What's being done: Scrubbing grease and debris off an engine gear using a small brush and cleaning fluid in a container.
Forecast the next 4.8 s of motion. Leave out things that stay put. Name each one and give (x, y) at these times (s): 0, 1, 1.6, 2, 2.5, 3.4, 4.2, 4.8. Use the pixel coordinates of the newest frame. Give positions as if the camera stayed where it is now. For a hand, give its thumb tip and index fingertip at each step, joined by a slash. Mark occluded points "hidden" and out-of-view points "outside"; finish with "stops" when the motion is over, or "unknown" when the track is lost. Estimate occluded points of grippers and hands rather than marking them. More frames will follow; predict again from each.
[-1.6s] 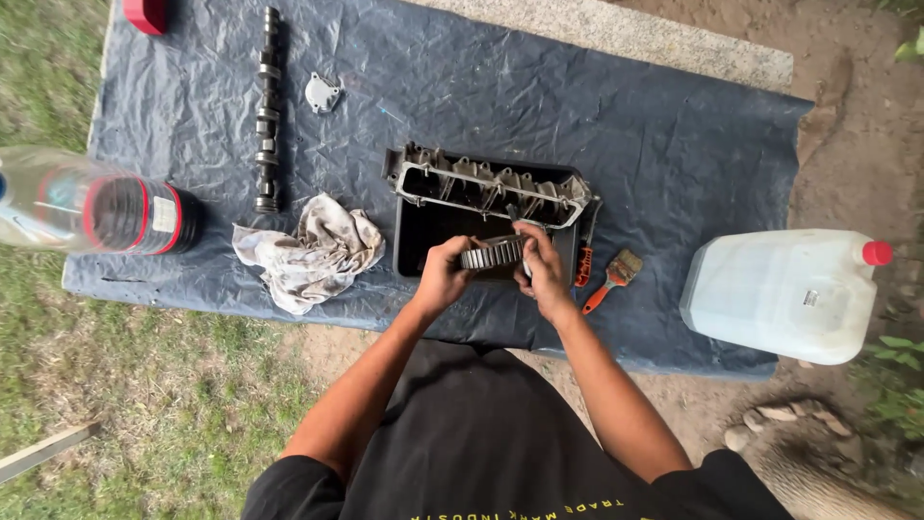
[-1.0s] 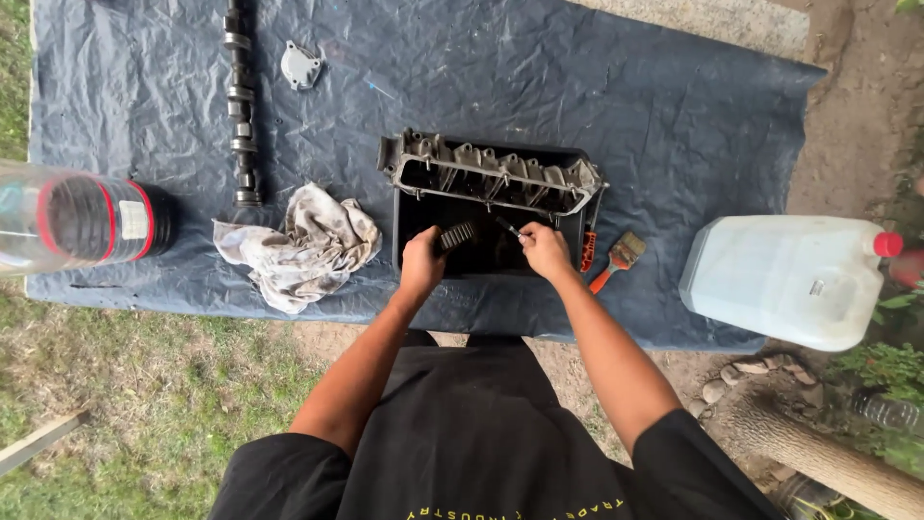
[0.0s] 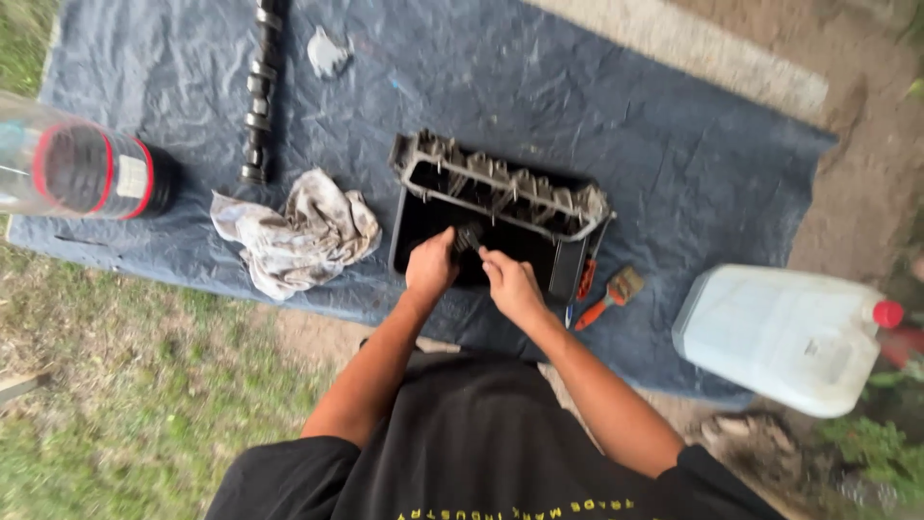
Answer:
small black scrubbing brush: (485, 256) (472, 239) (487, 248) (479, 238) (486, 255) (491, 252) stops
right hand: (485, 262)/(479, 252) (474, 243)/(469, 233) (488, 252)/(482, 245) (482, 243)/(475, 236) (490, 263)/(483, 257) (492, 256)/(485, 251) (498, 251)/(489, 246) (498, 259)/(489, 253)

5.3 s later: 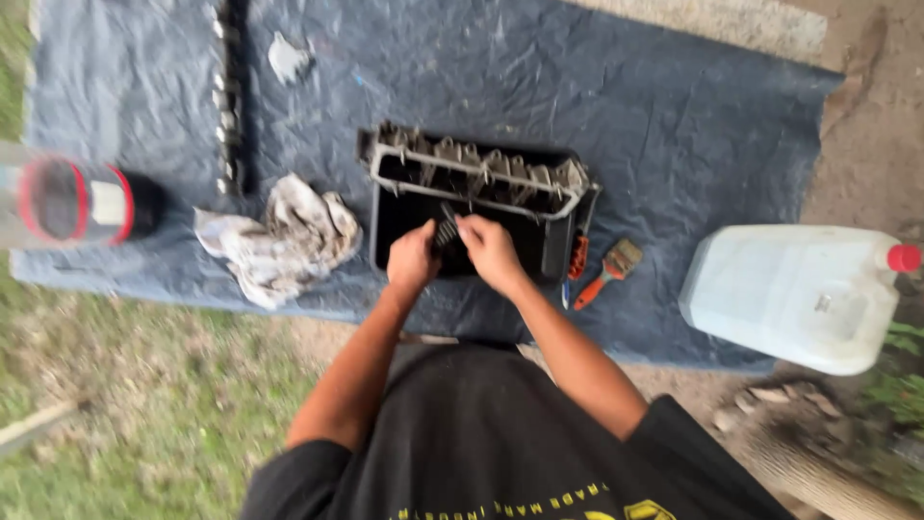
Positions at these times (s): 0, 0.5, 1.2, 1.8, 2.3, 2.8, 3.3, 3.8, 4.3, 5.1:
toothed metal engine gear: (443, 235) (439, 226) (467, 241) (462, 236) (449, 223) (434, 235) (428, 252) (432, 237) (431, 227) (451, 239)
small black scrubbing brush: (459, 224) (477, 271) (484, 264) (496, 254) (514, 205) (537, 227) (532, 252) (507, 232) (497, 221) (516, 224)
left hand: (437, 253)/(433, 237) (430, 250)/(427, 236) (454, 259)/(436, 256) (438, 238)/(443, 226) (426, 228)/(428, 220) (428, 239)/(424, 229) (444, 270)/(447, 246) (457, 255)/(468, 246) (454, 240)/(479, 234) (475, 256)/(491, 245)
right hand: (464, 225)/(457, 224) (481, 273)/(474, 270) (533, 207)/(469, 255) (518, 226)/(490, 198) (479, 232)/(506, 189) (480, 259)/(500, 236) (463, 292)/(487, 272) (450, 280)/(467, 244) (455, 271)/(465, 240) (480, 279)/(486, 260)

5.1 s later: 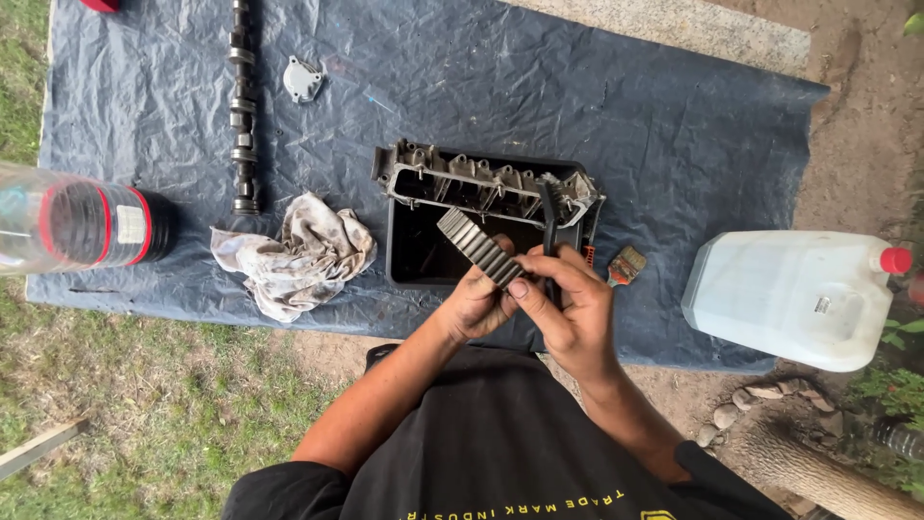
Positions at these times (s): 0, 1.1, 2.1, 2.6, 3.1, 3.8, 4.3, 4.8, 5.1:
toothed metal engine gear: (481, 248) (494, 247) (540, 260) (537, 250) (477, 250) (451, 244) (440, 239) stops
small black scrubbing brush: (550, 234) (569, 228) (503, 229) (504, 230) (506, 270) (484, 260) (463, 244) (454, 246) (445, 237)
left hand: (499, 264)/(514, 253) (512, 256)/(509, 233) (514, 262)/(526, 240) (513, 270)/(518, 240) (470, 267)/(465, 244) (451, 256)/(437, 246) (430, 254)/(427, 233) (431, 254)/(429, 250) (429, 258)/(429, 252)
right hand: (517, 287)/(521, 268) (555, 264)/(542, 252) (526, 264)/(537, 282) (531, 265)/(530, 266) (509, 280)/(504, 264) (491, 265)/(484, 247) (469, 249)/(462, 240) (459, 254)/(454, 243) (450, 247)/(445, 237)

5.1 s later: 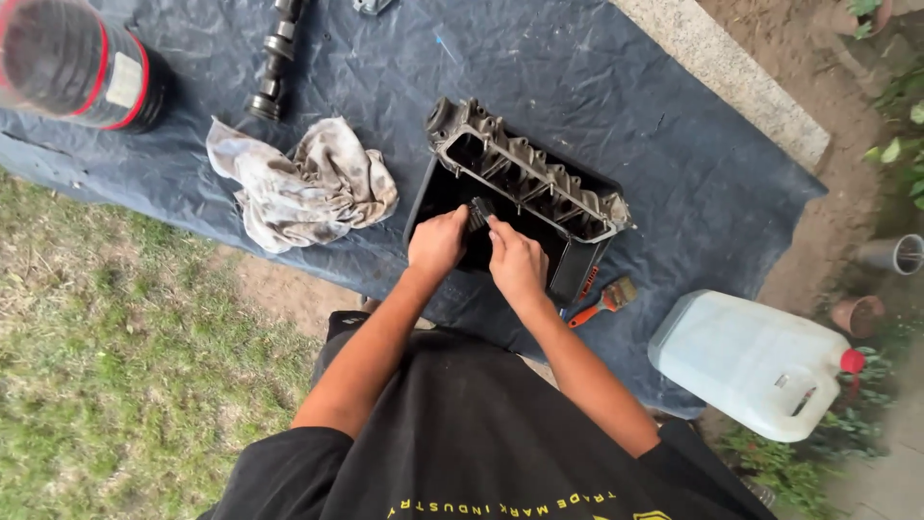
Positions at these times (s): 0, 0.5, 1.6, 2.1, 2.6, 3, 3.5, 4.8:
small black scrubbing brush: (491, 220) (494, 233) (495, 223) (499, 225) (501, 224) (504, 234) (494, 217) (505, 258)
right hand: (494, 231)/(489, 218) (498, 246)/(493, 233) (498, 234)/(494, 221) (502, 234)/(496, 222) (502, 230)/(497, 220) (509, 241)/(502, 230) (497, 223)/(492, 212) (509, 266)/(502, 260)

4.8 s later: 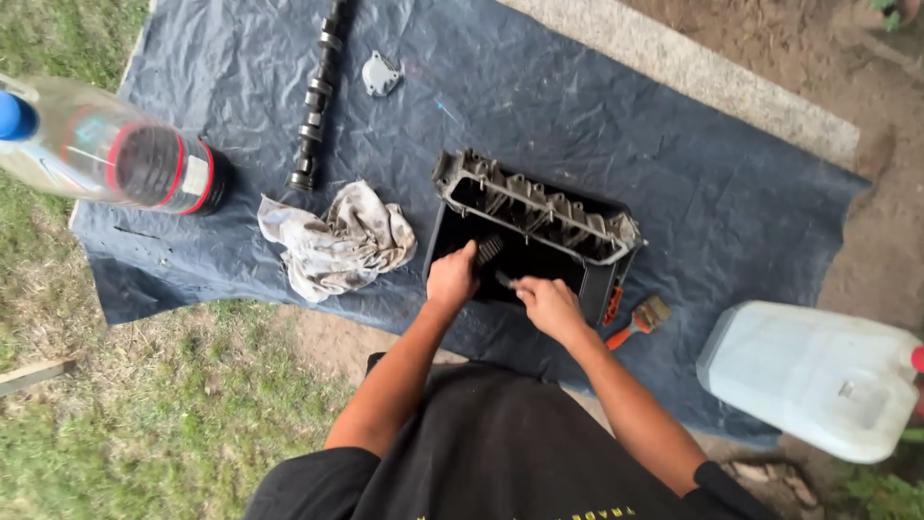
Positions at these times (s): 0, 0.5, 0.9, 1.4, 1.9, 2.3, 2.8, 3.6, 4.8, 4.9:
small black scrubbing brush: (515, 285) (531, 275) (512, 261) (511, 263) (505, 255) (505, 254) (513, 263) (512, 264) (500, 248) (504, 253)
right hand: (520, 291)/(514, 288) (534, 279)/(530, 274) (515, 267)/(510, 260) (513, 268)/(509, 261) (507, 260)/(504, 251) (508, 259)/(505, 251) (516, 268)/(512, 260) (515, 270)/(510, 263) (503, 252)/(497, 248) (506, 257)/(498, 254)

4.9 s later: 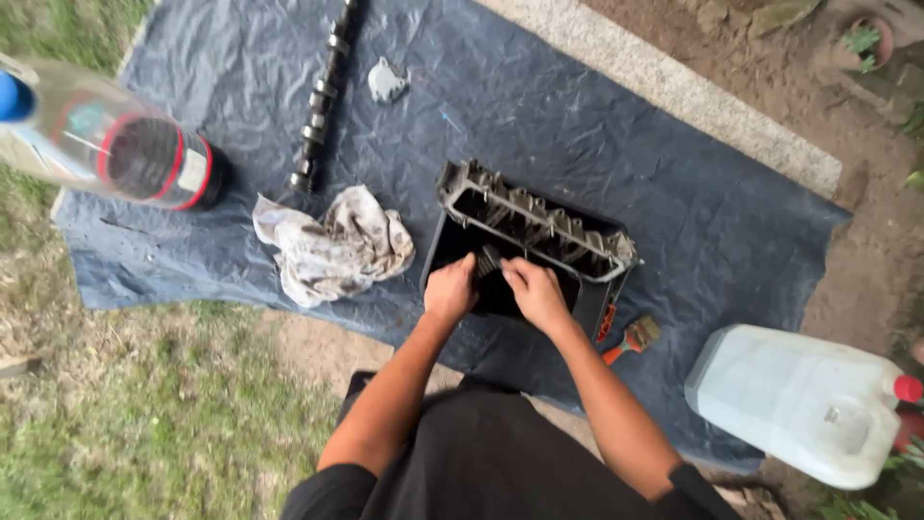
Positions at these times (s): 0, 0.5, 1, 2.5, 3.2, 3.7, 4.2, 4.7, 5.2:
small black scrubbing brush: (505, 266) (513, 273) (509, 265) (544, 292) (517, 277) (509, 266) (516, 276) (509, 266) (514, 273)
right hand: (507, 270)/(499, 266) (516, 281)/(511, 273) (511, 269)/(506, 266) (547, 299)/(542, 294) (520, 286)/(514, 275) (510, 274)/(505, 265) (519, 283)/(514, 273) stops

